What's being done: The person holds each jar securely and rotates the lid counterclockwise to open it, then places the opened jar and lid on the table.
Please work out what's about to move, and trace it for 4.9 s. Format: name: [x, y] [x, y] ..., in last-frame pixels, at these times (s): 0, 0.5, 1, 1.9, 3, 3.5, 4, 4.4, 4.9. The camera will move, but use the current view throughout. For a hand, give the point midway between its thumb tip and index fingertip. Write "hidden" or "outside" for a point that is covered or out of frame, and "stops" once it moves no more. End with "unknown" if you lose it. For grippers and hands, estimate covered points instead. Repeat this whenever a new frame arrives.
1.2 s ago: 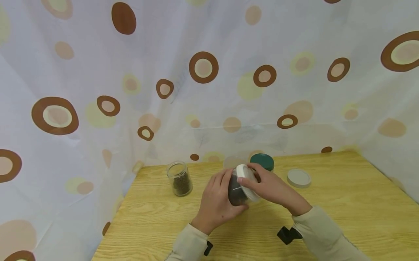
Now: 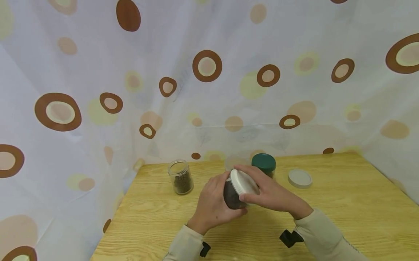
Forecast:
right hand: [240, 178] [249, 171] [247, 172] [245, 178] [247, 175] [245, 180] [245, 181] [249, 173] [245, 177]

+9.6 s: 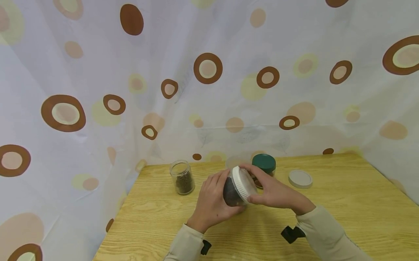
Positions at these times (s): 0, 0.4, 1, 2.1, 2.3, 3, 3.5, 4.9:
clear plastic jar of dark beans: [231, 191] [230, 191] [231, 193] [229, 192] [230, 191] [205, 187] [187, 199] [183, 202]
white ribbed screw lid: [245, 184] [245, 184] [245, 186] [244, 185] [248, 181] [255, 182] [258, 183] [281, 185]
left hand: [242, 185] [241, 185] [241, 186] [239, 187] [236, 186] [209, 181] [191, 193] [182, 187]
right hand: [245, 177] [246, 170] [243, 172] [244, 176] [247, 173] [255, 173] [258, 174] [279, 175]

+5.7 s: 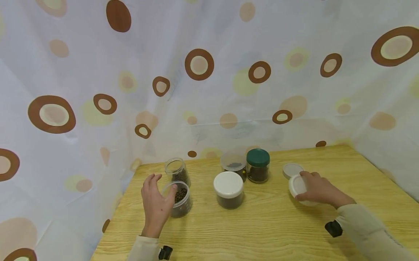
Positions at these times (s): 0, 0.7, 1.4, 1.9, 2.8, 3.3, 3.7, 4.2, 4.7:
white ribbed screw lid: [301, 190] [302, 194] [310, 197] stops
clear plastic jar with dark contents: [230, 199] [230, 199] [230, 199] [230, 199] [232, 199] [233, 199] [233, 199] [232, 200] [225, 175]
white ribbed screw lid: [228, 183] [228, 183] [228, 183] [228, 183] [231, 184] [232, 183] [232, 184] [231, 185] [219, 159]
left hand: [175, 178] [177, 179] [183, 176] [213, 167] [238, 183] [239, 182] [238, 182] [237, 184] [224, 158]
right hand: [299, 182] [298, 188] [289, 175] [276, 164] [274, 164] [272, 164] [273, 164] [274, 164] [273, 159]

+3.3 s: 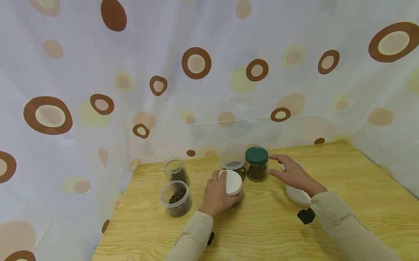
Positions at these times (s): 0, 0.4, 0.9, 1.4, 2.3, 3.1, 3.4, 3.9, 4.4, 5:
clear plastic jar with dark contents: [232, 197] [232, 197] [231, 199] [224, 174] [224, 167] [227, 170] [227, 171] [228, 166] [228, 164] [228, 163]
white ribbed screw lid: [230, 182] [231, 182] [230, 184] [217, 158] [222, 151] [230, 157] [230, 158] [232, 154] [236, 153] [237, 152]
left hand: [237, 181] [237, 181] [236, 183] [223, 157] [227, 151] [234, 154] stops
right hand: [271, 162] [271, 162] [273, 162] [271, 157] [246, 144] [232, 153] [232, 156] [236, 152] [239, 151] [239, 146]

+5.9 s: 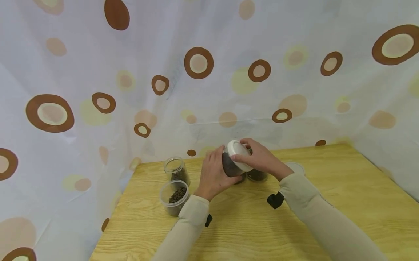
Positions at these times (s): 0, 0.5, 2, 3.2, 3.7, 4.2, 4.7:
right hand: [240, 147] [240, 149] [236, 155] [242, 148] [240, 153] [238, 154] [237, 155]

